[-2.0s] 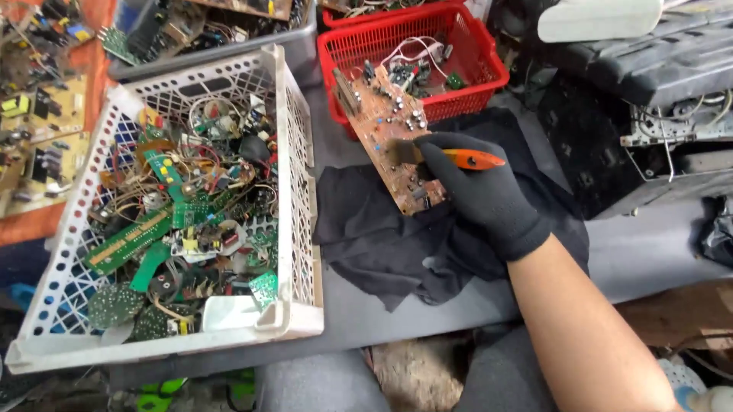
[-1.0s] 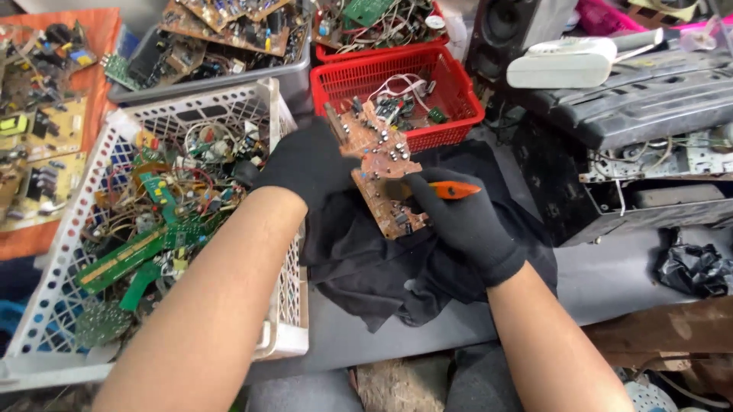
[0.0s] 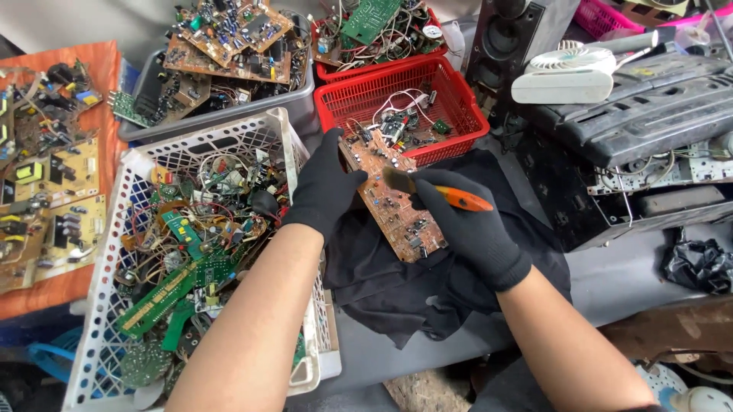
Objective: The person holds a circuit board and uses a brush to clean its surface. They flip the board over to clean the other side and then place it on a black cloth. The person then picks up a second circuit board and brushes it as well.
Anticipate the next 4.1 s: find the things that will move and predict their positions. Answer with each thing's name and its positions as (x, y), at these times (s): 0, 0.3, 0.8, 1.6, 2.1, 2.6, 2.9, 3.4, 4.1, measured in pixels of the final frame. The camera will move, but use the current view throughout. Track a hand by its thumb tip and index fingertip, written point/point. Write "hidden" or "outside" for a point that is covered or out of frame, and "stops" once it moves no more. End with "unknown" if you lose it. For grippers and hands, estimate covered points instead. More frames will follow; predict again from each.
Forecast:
paintbrush with an orange handle: (438, 191) (390, 160) (397, 156) (410, 145) (407, 140) (425, 147) (425, 161) (424, 193) (408, 210)
right hand: (411, 188)/(407, 175) (373, 156)/(373, 155) (373, 148)/(372, 152) (389, 139)/(388, 149) (389, 132)/(385, 142) (408, 141)/(404, 143) (406, 153)/(402, 155) (397, 187)/(395, 191) (391, 205)/(388, 218)

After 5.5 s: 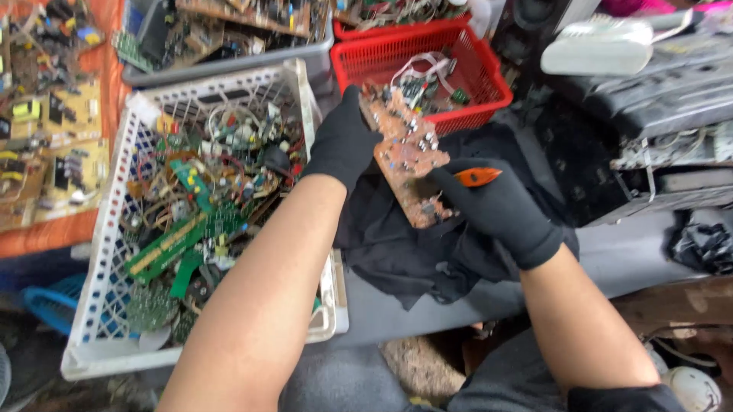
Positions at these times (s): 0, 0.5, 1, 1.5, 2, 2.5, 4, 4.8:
brown circuit board with a broken edge: (404, 154) (410, 158) (413, 159) (420, 132) (460, 96) (459, 112) (446, 104) (458, 113)
paintbrush with an orange handle: (456, 181) (473, 188) (482, 201) (547, 180) (523, 178) (541, 163) (487, 175) (460, 203)
left hand: (385, 132)/(353, 84) (386, 134)/(361, 86) (391, 135)/(363, 88) (390, 108)/(363, 75) (404, 97)/(365, 67) (378, 121)/(384, 91) (406, 109)/(392, 122) (407, 109)/(401, 120)
right hand: (434, 170)/(432, 176) (451, 182)/(456, 197) (462, 194)/(465, 214) (543, 143)/(542, 177) (518, 133)/(506, 134) (533, 121)/(521, 122) (471, 161)/(467, 163) (440, 202)/(445, 195)

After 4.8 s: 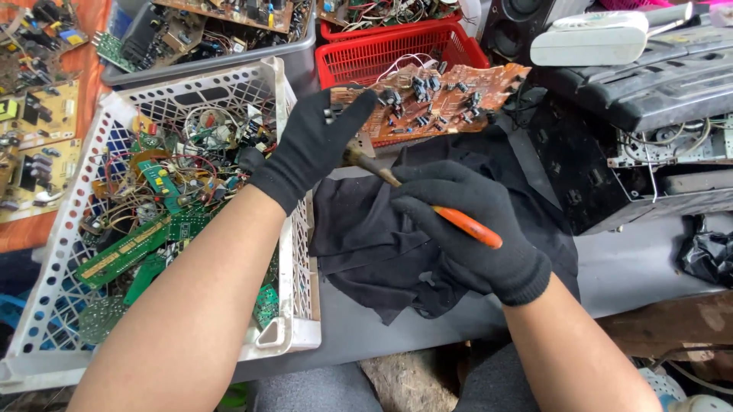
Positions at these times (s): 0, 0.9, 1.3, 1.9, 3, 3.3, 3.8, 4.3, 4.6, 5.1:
brown circuit board with a broken edge: (429, 103) (427, 102) (412, 71) (397, 58) (414, 87) (415, 70) (422, 89) (425, 97) (414, 91) (408, 87)
paintbrush with an orange handle: (421, 198) (419, 194) (420, 184) (484, 144) (519, 147) (477, 164) (515, 131) (461, 156) (540, 115) (474, 153)
left hand: (372, 99)/(369, 112) (379, 98)/(378, 109) (350, 77)/(346, 93) (314, 133)/(320, 56) (316, 115)/(346, 76) (312, 130)/(333, 66) (347, 75)/(344, 91) (354, 84)/(351, 112) (349, 84)/(351, 98) (322, 109)/(349, 82)
right hand: (400, 197)/(405, 189) (391, 202)/(388, 192) (399, 193)/(396, 177) (461, 153)/(459, 142) (493, 130)/(492, 129) (462, 156)/(455, 149) (498, 137)/(503, 114) (475, 133)/(487, 113) (506, 120)/(522, 102) (470, 146)/(477, 133)

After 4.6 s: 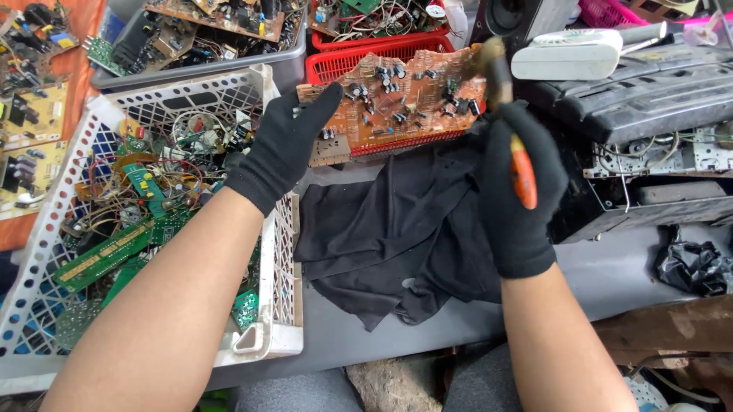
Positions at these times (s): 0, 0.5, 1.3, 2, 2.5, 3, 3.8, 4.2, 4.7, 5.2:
brown circuit board with a broken edge: (395, 101) (390, 98) (388, 81) (387, 65) (391, 67) (401, 74) (406, 88) (413, 91) (413, 105) (410, 101)
paintbrush with an orange handle: (511, 126) (449, 161) (470, 147) (439, 152) (430, 169) (427, 168) (416, 174) (435, 162) (441, 162) (406, 162)
left hand: (331, 94)/(334, 107) (306, 117)/(332, 92) (287, 133)/(313, 77) (292, 138)/(308, 70) (301, 140)/(309, 71) (295, 129)/(315, 71) (321, 106)/(328, 85) (323, 112)/(310, 72) (344, 78)/(341, 97) (342, 78)/(321, 93)
right hand: (480, 130)/(494, 114) (445, 154)/(452, 142) (459, 150)/(463, 138) (436, 158)/(432, 144) (435, 166)/(426, 156) (412, 171)/(416, 159) (408, 173)/(404, 165) (423, 170)/(418, 157) (426, 162)/(428, 149) (387, 184)/(389, 165)

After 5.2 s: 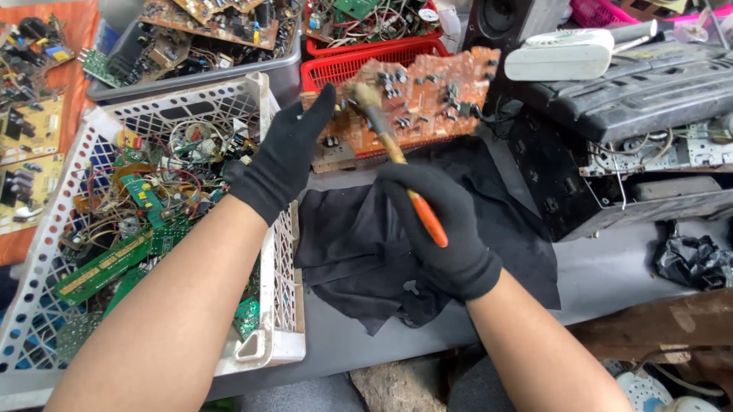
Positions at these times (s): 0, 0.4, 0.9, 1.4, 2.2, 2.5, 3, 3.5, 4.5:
brown circuit board with a broken edge: (403, 106) (409, 113) (397, 110) (395, 101) (394, 102) (387, 92) (385, 85) (381, 83) (376, 75)
paintbrush with an orange handle: (401, 167) (398, 177) (489, 136) (508, 127) (511, 129) (492, 139) (481, 144) (450, 160) (445, 161)
left hand: (335, 86)/(316, 101) (349, 91)/(338, 107) (336, 90)/(321, 108) (308, 137)/(321, 87) (308, 143)/(319, 88) (306, 140)/(311, 84) (316, 147)/(301, 78) (318, 159)/(297, 76) (336, 156)/(285, 72)
right hand: (383, 190)/(384, 171) (388, 200)/(387, 177) (478, 133)/(465, 136) (490, 131)/(483, 144) (493, 129)/(483, 144) (489, 138)/(476, 152) (471, 144)/(460, 160) (443, 162)/(437, 172) (435, 163)/(436, 168)

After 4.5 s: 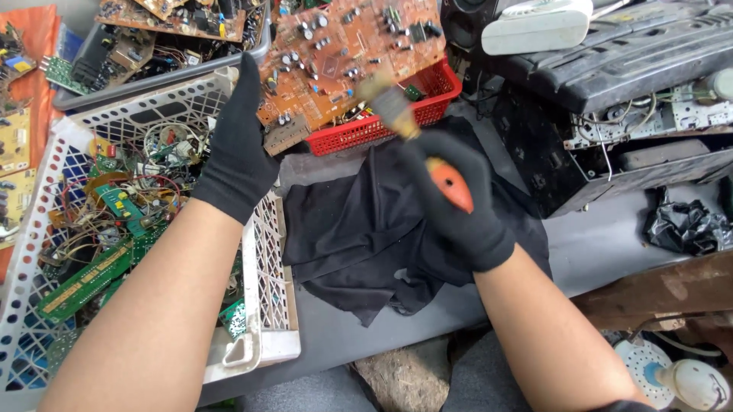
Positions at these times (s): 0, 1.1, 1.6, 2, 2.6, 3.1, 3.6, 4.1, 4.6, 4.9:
brown circuit board with a broken edge: (345, 57) (338, 53) (354, 72) (370, 86) (363, 93) (359, 91) (353, 96) (364, 88) (372, 94) (367, 85)
paintbrush with an orange handle: (419, 143) (421, 128) (382, 163) (364, 180) (379, 156) (361, 171) (423, 126) (397, 148) (360, 168) (428, 120)
left hand: (311, 146)/(245, 60) (253, 72)/(253, 56) (270, 89)/(275, 60) (306, 92)/(309, 96) (313, 96)/(315, 86) (308, 95)/(313, 88) (291, 83)/(266, 131) (332, 124)/(310, 118) (322, 116)/(327, 101) (322, 109)/(314, 93)
right hand: (410, 146)/(411, 151) (419, 128)/(410, 142) (378, 163)/(376, 170) (345, 174)/(343, 189) (360, 152)/(360, 164) (349, 172)/(351, 172) (413, 129)/(405, 143) (385, 142)/(379, 158) (354, 169)/(346, 180) (400, 127)/(403, 131)

